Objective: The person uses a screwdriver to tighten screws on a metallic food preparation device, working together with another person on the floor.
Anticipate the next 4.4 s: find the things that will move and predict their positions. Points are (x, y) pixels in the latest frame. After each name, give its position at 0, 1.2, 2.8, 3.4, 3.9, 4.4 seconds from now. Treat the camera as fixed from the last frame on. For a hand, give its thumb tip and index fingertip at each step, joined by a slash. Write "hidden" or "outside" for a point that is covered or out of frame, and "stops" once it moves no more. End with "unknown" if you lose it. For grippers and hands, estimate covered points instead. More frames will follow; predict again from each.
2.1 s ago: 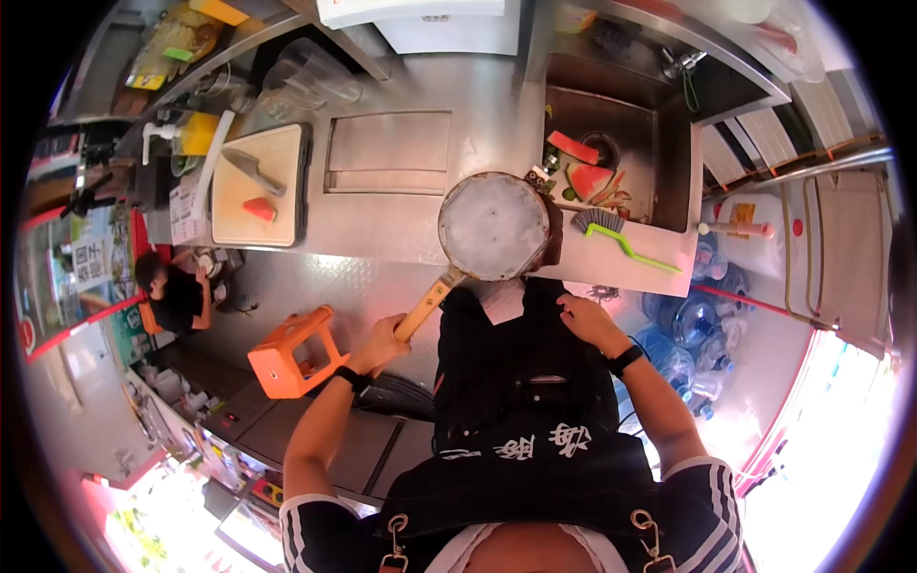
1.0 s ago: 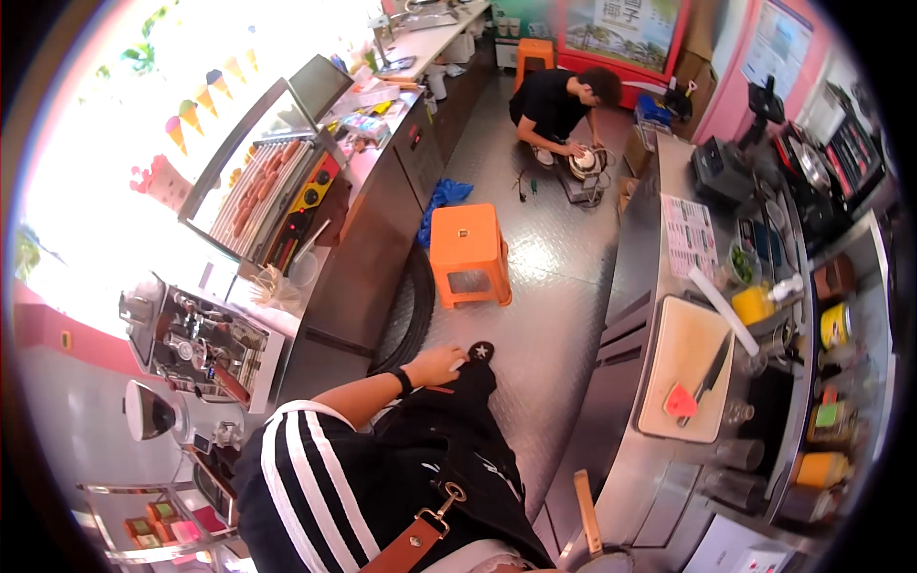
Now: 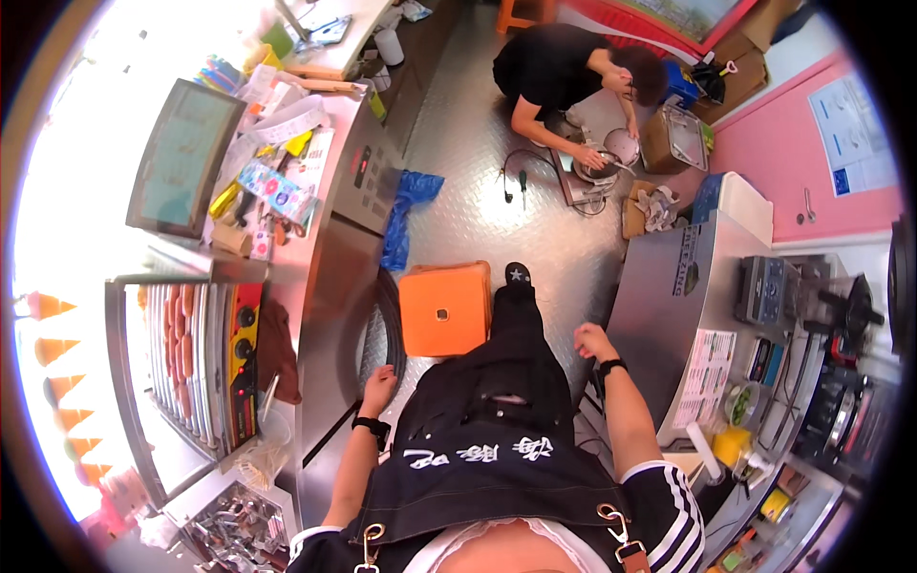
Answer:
small yellow-and-black screwdriver: hidden (507, 183) (614, 536) outside outside outside
left hand: (398, 379)/(395, 368) (482, 326)/(467, 336) (454, 359)/(460, 340) (504, 551)/(519, 549) (559, 572)/(577, 572) (551, 553)/(561, 546)
right hand: (578, 334)/(573, 332) (507, 189)/(505, 185) (608, 523)/(629, 531) outside outside outside

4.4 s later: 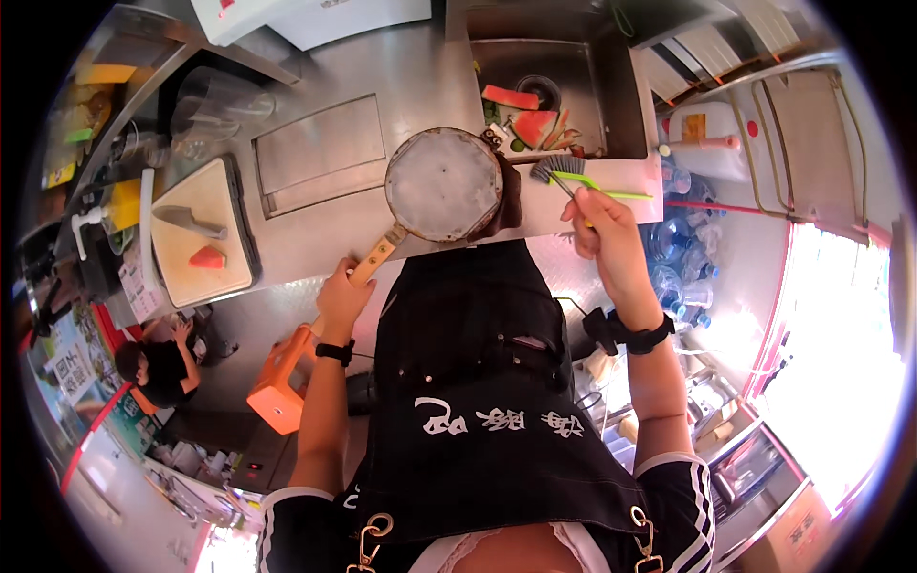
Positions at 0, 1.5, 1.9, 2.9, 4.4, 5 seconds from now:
round metal waffle iron with wooden handles: (444, 185) (444, 187) (445, 188) (448, 187) (444, 310) (444, 310)
small yellow-and-black screwdriver: (576, 201) (498, 131) (494, 141) hidden (350, 357) (218, 367)
left hand: (372, 276)/(354, 266) (368, 290)/(356, 283) (372, 285)/(359, 279) (382, 277)/(367, 278) (355, 391)/(319, 383) (289, 416)/(278, 428)
right hand: (581, 190)/(571, 215) (511, 136)/(521, 137) (524, 145)/(515, 136) (536, 136)/(540, 143) (379, 346)/(383, 342) (224, 367)/(216, 361)

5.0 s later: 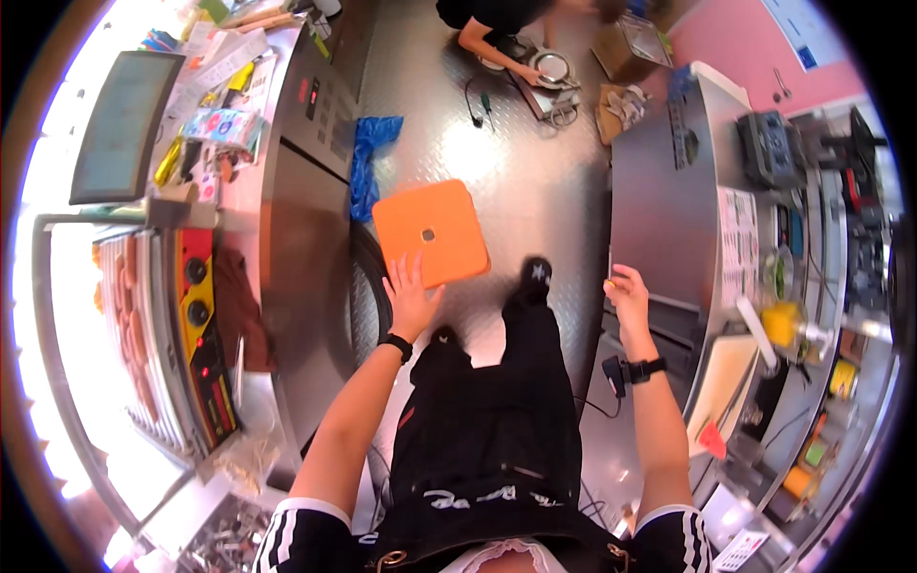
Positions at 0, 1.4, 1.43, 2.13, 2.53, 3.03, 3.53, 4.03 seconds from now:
round metal waffle iron with wooden handles: outside outside outside outside outside (641, 556) (636, 531) (633, 524)
small yellow-and-black screwdriver: (610, 274) (496, 115) (496, 115) hidden hidden hidden hidden hidden
large green-handled screwdriver: (487, 107) (484, 116) (484, 114) (645, 393) outside outside (639, 566) (630, 563)
left hand: (441, 286)/(419, 249) (413, 235)/(401, 219) (413, 238)/(402, 219) (399, 273)/(398, 239) (504, 416)/(519, 401) (602, 518)/(616, 506) (610, 500)/(616, 494) (611, 495)/(617, 489)
right hand: (603, 281)/(612, 263) (495, 132)/(502, 130) (492, 135)/(499, 132) (611, 396)/(654, 372) outside outside outside outside

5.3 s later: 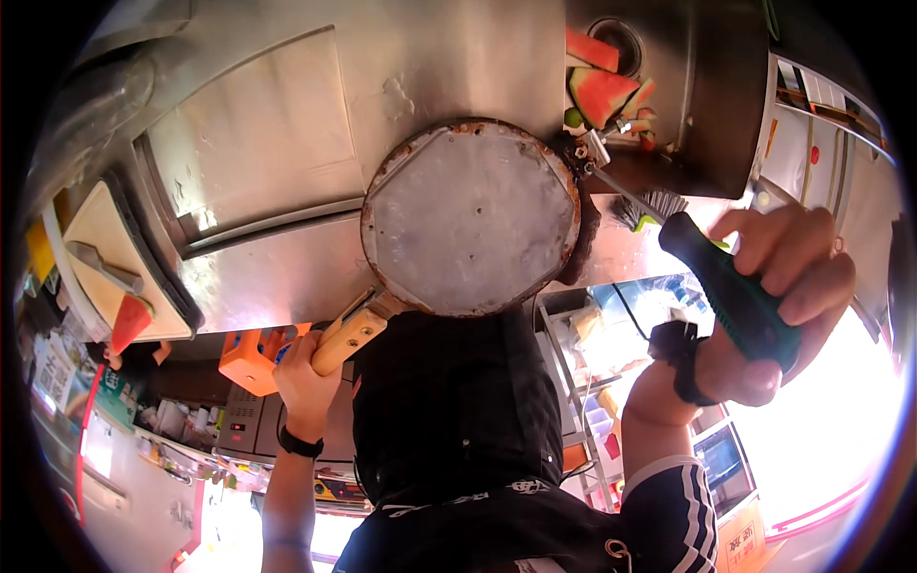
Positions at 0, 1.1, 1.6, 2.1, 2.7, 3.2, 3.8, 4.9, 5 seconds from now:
round metal waffle iron with wooden handles: (470, 218) (473, 225) (486, 223) (488, 214) (490, 216) (486, 217) (496, 216) stops
large green-handled screwdriver: (686, 241) (706, 265) (717, 246) (712, 247) (689, 228) (692, 241) (713, 237) (696, 230) (696, 231)
left hand: (332, 346)/(320, 334) (334, 351)/(319, 341) (341, 347)/(327, 337) (335, 347)/(328, 335) (340, 350)/(331, 335) (339, 346)/(331, 333) (348, 349)/(338, 328) stops
right hand: (747, 426)/(786, 313) (780, 453)/(785, 382) (794, 464)/(818, 278) (745, 255)/(743, 301) (709, 256)/(737, 258) (685, 243)/(705, 284) (710, 258)/(729, 272) (698, 222)/(715, 289) (689, 233)/(718, 291)

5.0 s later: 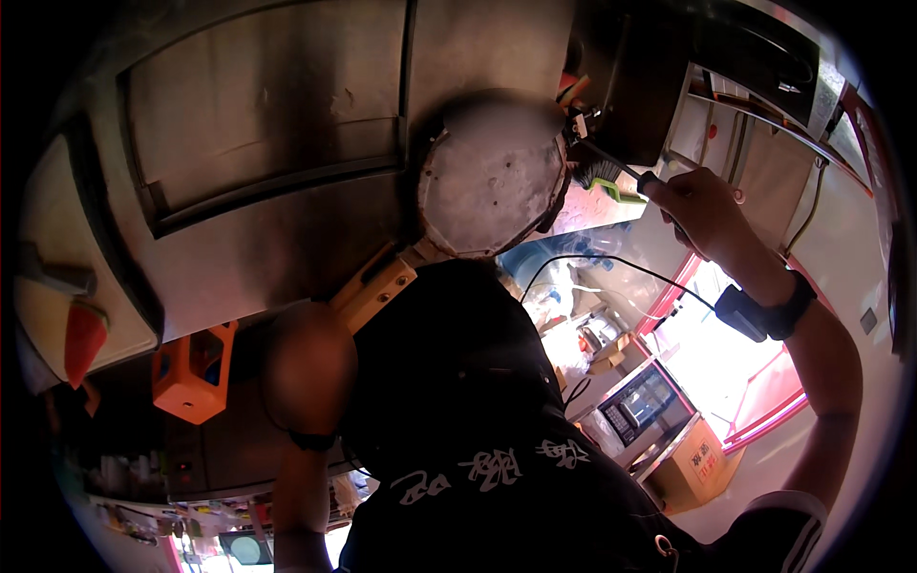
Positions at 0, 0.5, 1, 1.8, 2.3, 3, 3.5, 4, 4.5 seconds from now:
round metal waffle iron with wooden handles: (493, 176) (489, 173) (442, 168) (396, 171) (436, 179) (449, 187) (461, 189) stops
large green-handled screwdriver: (651, 183) (650, 186) (589, 205) (616, 201) (627, 182) (637, 187) (634, 194) (642, 182) (638, 180)
left hand: (330, 323)/(321, 305) (325, 321)/(315, 301) (300, 319)/(287, 300) (309, 334)/(289, 316) (331, 347)/(312, 329) stops
right hand: (647, 184)/(668, 222) (662, 204)/(673, 193) (553, 216)/(569, 207) (598, 209)/(610, 203) (637, 204)/(636, 192) (653, 203)/(658, 198) (647, 212)/(654, 211) (655, 186)/(666, 175) (640, 186)/(658, 183)

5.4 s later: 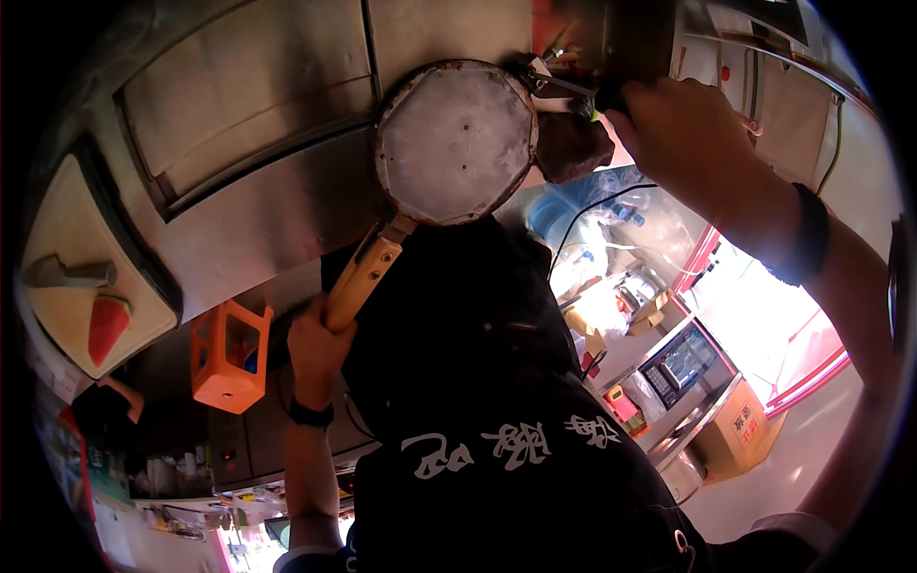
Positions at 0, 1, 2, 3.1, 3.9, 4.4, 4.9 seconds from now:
round metal waffle iron with wooden handles: (457, 142) (472, 133) (453, 130) (452, 105) (458, 112) (430, 110) (426, 135)
large green-handled screwdriver: (609, 99) (628, 98) hidden (604, 59) (610, 64) (650, 73) (630, 76)
left hand: (350, 315)/(334, 301) (353, 305)/(337, 292) (344, 293)/(337, 268) (348, 291)/(331, 264) (351, 291)/(334, 269) (338, 288)/(314, 271) (341, 295)/(321, 290)
right hand: (629, 122)/(645, 121) (645, 111)/(638, 95) (647, 70)/(650, 63) (627, 85)/(630, 75) (643, 80)/(644, 61) (625, 45)/(644, 47) (712, 99)/(681, 120)

